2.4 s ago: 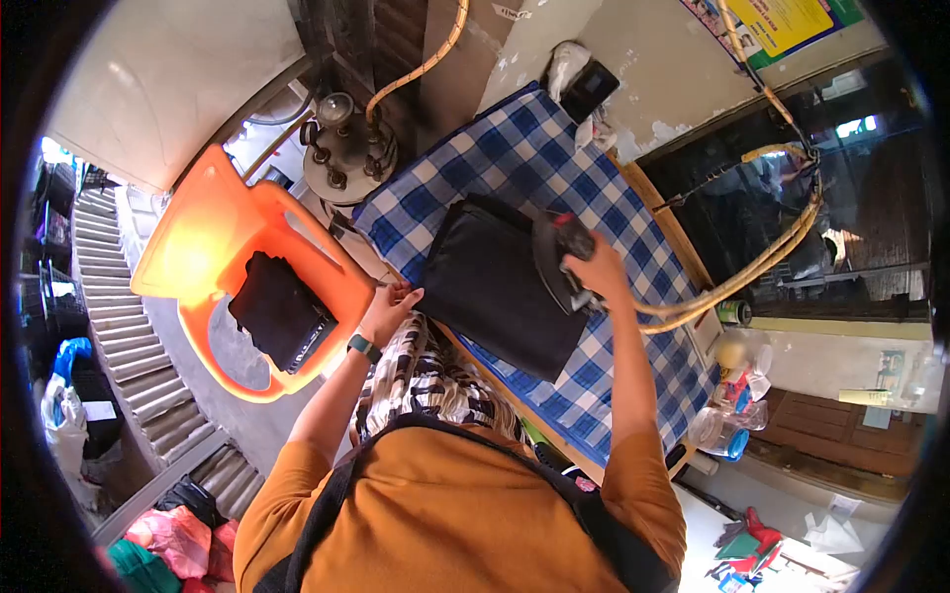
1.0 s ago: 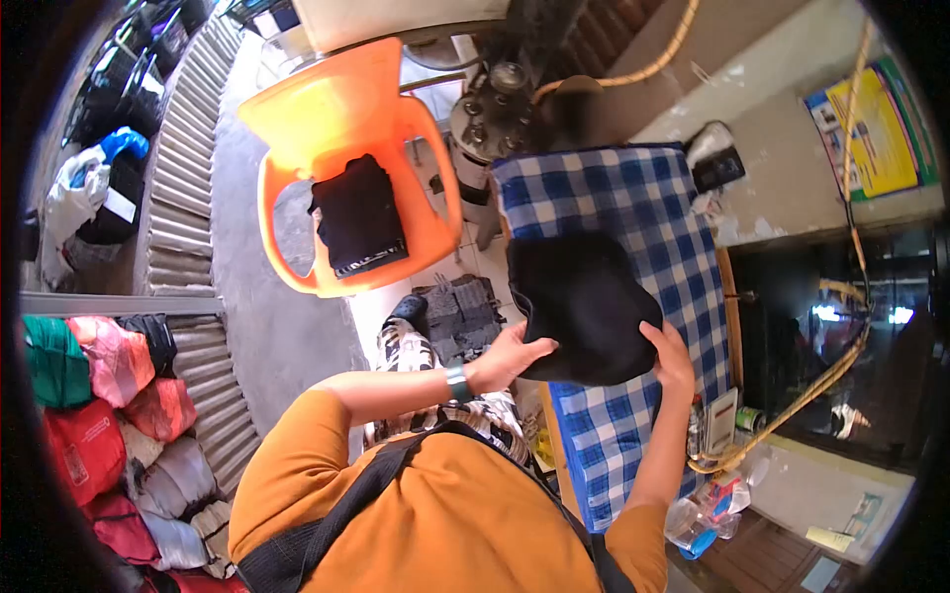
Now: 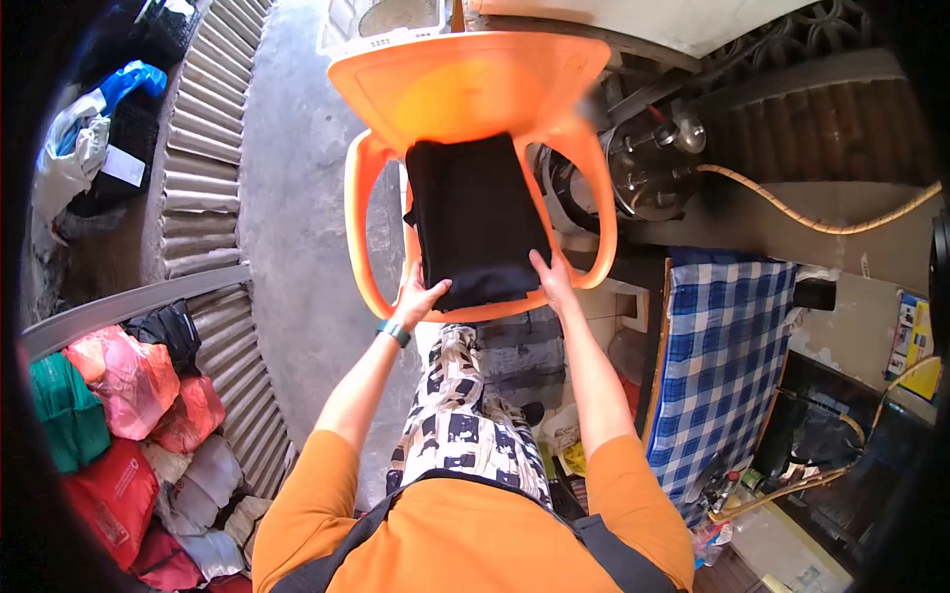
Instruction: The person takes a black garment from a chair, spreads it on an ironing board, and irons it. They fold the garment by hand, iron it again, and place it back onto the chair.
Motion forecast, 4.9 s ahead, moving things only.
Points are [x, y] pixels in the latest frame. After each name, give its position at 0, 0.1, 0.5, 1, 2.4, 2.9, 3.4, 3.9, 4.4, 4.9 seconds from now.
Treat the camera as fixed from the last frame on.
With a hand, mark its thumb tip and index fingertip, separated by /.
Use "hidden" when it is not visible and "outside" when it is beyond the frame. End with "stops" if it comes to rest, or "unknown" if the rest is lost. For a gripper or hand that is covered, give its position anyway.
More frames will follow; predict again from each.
steam iron: [718, 489] [718, 489] [718, 489] [718, 489] [718, 489] [718, 489] [738, 509] [772, 585] stops
folded black garment: [475, 219] [475, 237] [488, 245] [510, 252] stops
large black garment: hidden hidden hidden [575, 562] [664, 560] [767, 536] [698, 435] [713, 471] [753, 537] [775, 544]
left hand: [449, 278]/[433, 249] [448, 287]/[434, 273] [450, 300]/[435, 287] [463, 320]/[443, 308] [650, 574]/[648, 574] [831, 496]/[813, 490] [734, 355]/[737, 338] [742, 472]/[748, 466] [759, 531]/[758, 527] [838, 430]/[847, 428]
right hand: [531, 249]/[537, 237] [524, 266]/[534, 258] [530, 286]/[547, 280] [577, 468]/[582, 464] [649, 584]/[659, 586] [695, 588]/outside [726, 497]/[745, 495] [730, 489]/[728, 488] [783, 559]/[779, 556] unknown

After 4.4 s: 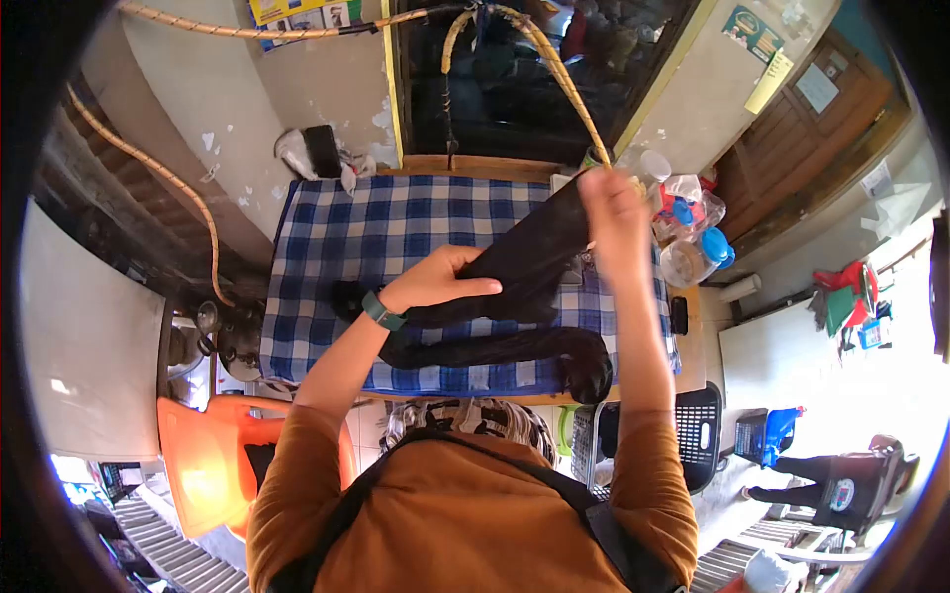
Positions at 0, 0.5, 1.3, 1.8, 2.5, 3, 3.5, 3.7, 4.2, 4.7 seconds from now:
large black garment: [512, 282] [564, 201] [524, 266] [551, 198] [661, 259] [677, 296] [687, 319] [696, 308] [699, 302] [474, 304]
left hand: [494, 277]/[498, 272] [317, 180]/[313, 161] [509, 195]/[512, 161] [383, 120]/[402, 127] [306, 124]/[313, 120] [637, 286]/[657, 249] [481, 214]/[483, 212] [528, 270]/[535, 256] [486, 194]/[495, 183] [283, 286]/[283, 276]

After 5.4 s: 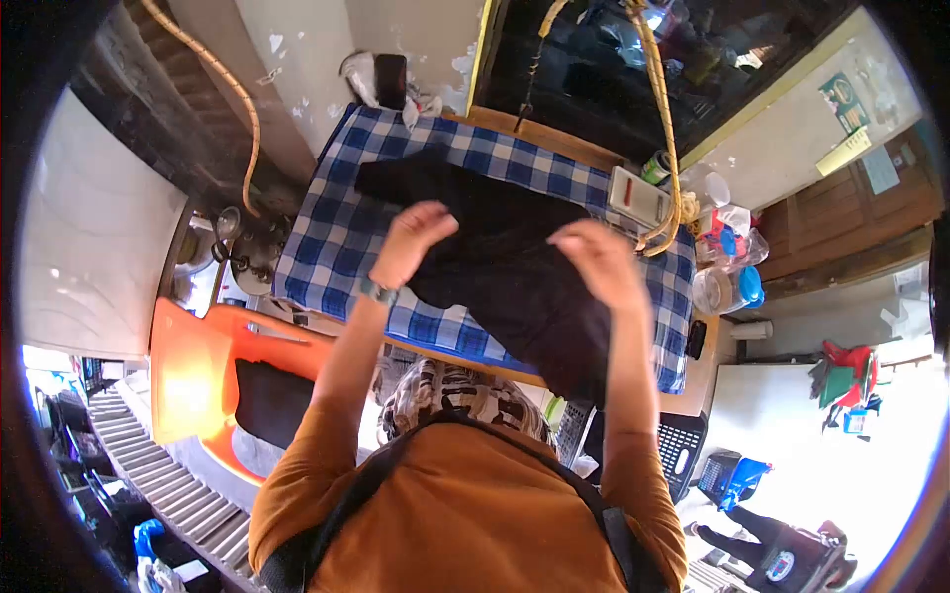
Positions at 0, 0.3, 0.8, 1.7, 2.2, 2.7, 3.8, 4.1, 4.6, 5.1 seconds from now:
large black garment: [512, 267] [529, 251] [523, 245] [489, 258] [520, 239] [586, 191] [531, 115] [538, 130] [508, 158] [473, 63]
left hand: [441, 218]/[439, 207] [500, 253]/[504, 253] [500, 264]/[503, 265] [483, 288]/[486, 268] [423, 225]/[421, 206] [295, 151]/[302, 136] [182, 63]/[185, 48] [156, 99]/[164, 82] [137, 81]/[150, 63] unknown
right hand: [572, 241]/[568, 237] [506, 254]/[502, 252] [529, 257]/[521, 228] [527, 257]/[528, 249] unknown

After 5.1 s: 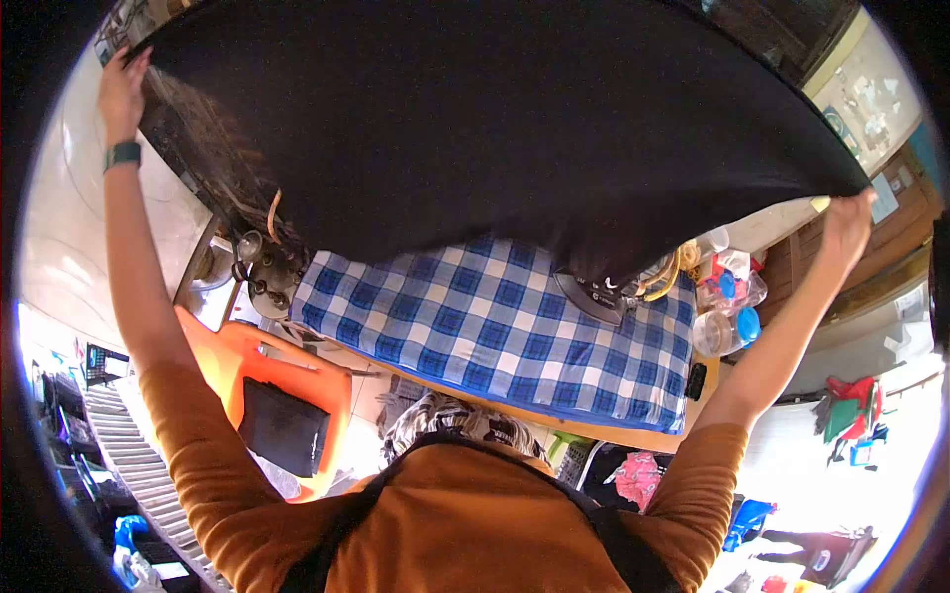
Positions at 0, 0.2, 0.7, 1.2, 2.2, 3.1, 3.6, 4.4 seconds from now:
large black garment: [490, 126] [498, 154] [453, 276] [455, 253] [533, 196] [557, 190] [576, 107] [490, 305]
left hand: [128, 53]/[131, 44] [100, 149]/[107, 137] [213, 312]/[220, 319] [457, 286]/[440, 260] [414, 288]/[390, 291] outside outside [368, 406]/[377, 401]
right hand: [869, 188]/[855, 170] [854, 275]/[845, 248] [643, 356]/[640, 347] [466, 284]/[461, 277] [650, 101]/[644, 99] [768, 87]/[764, 75] [751, 80]/[753, 72] [569, 432]/[562, 428]

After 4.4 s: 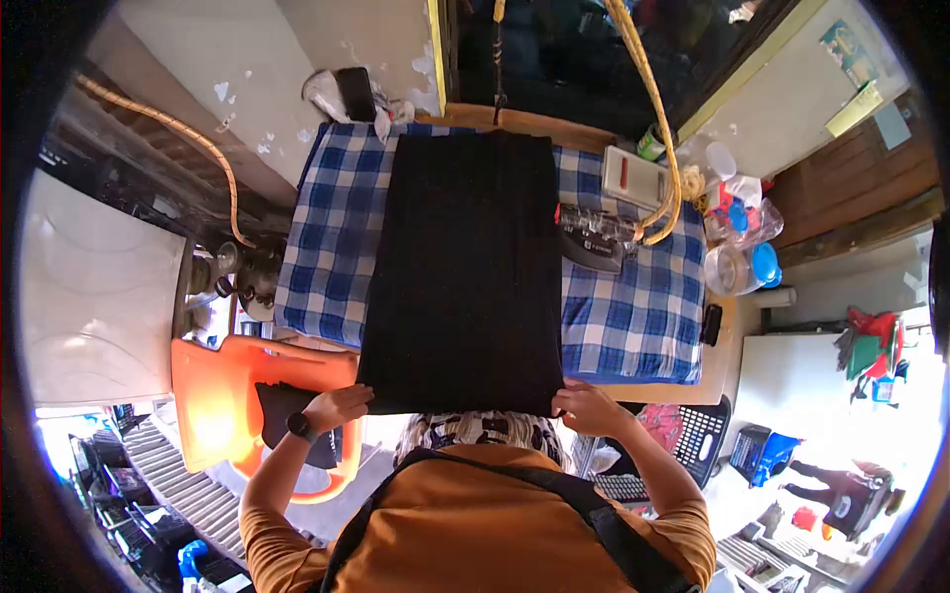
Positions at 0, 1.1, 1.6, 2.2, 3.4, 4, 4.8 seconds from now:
steam iron: [592, 237] [592, 237] [592, 237] [592, 237] [544, 187] [447, 152] [387, 282]
large black garment: [468, 274] [468, 256] [468, 249] [470, 253] stops
left hand: [358, 405]/[366, 399] [386, 168]/[381, 189] [398, 136]/[395, 132] [522, 211]/[514, 207] [390, 171]/[385, 179] [394, 136]/[391, 133] [368, 338]/[370, 344]
right hand: [568, 410]/[559, 407] [536, 157]/[549, 166] [542, 140]/[551, 146] [537, 282]/[549, 288] [550, 178]/[560, 176] [453, 149]/[461, 143] [395, 276]/[394, 250]

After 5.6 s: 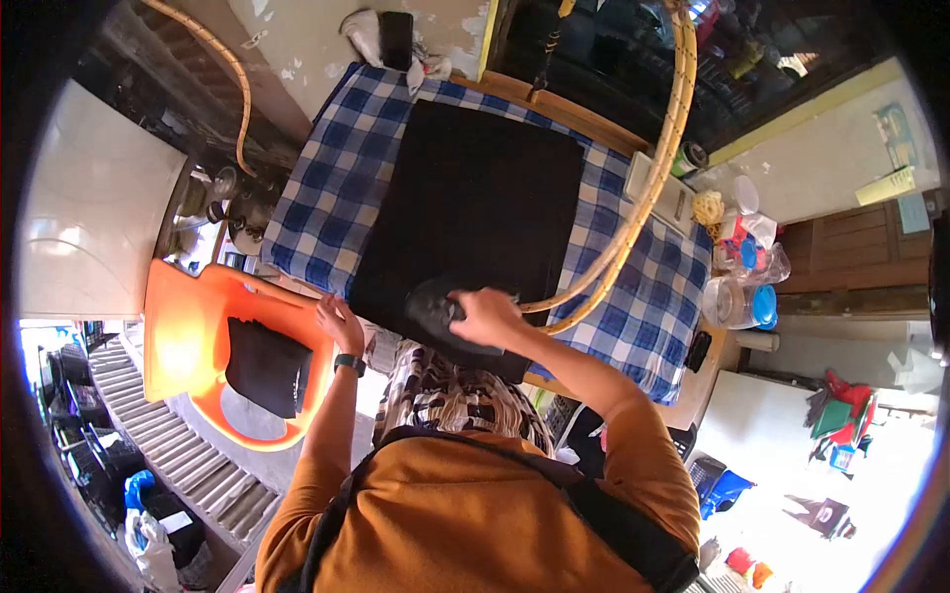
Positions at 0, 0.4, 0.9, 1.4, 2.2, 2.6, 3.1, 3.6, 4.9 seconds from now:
steam iron: [450, 314] [613, 251] [612, 254] [612, 254] [614, 273] [616, 248] [424, 255] [392, 170] [518, 304]
left hand: [339, 292]/[332, 290] [373, 222]/[366, 218] [380, 138]/[377, 145] [376, 198]/[359, 201] [494, 342]/[491, 333] [485, 320]/[476, 318] [401, 141]/[392, 140] [363, 236]/[350, 235] [337, 277]/[332, 279]
right hand: [460, 316]/[466, 298] [616, 239]/[634, 247] [569, 210]/[581, 212] [509, 269]/[518, 263] [617, 288]/[619, 247] [622, 245]/[624, 229] [436, 259]/[445, 223] [391, 163]/[407, 164] [527, 300]/[543, 297]

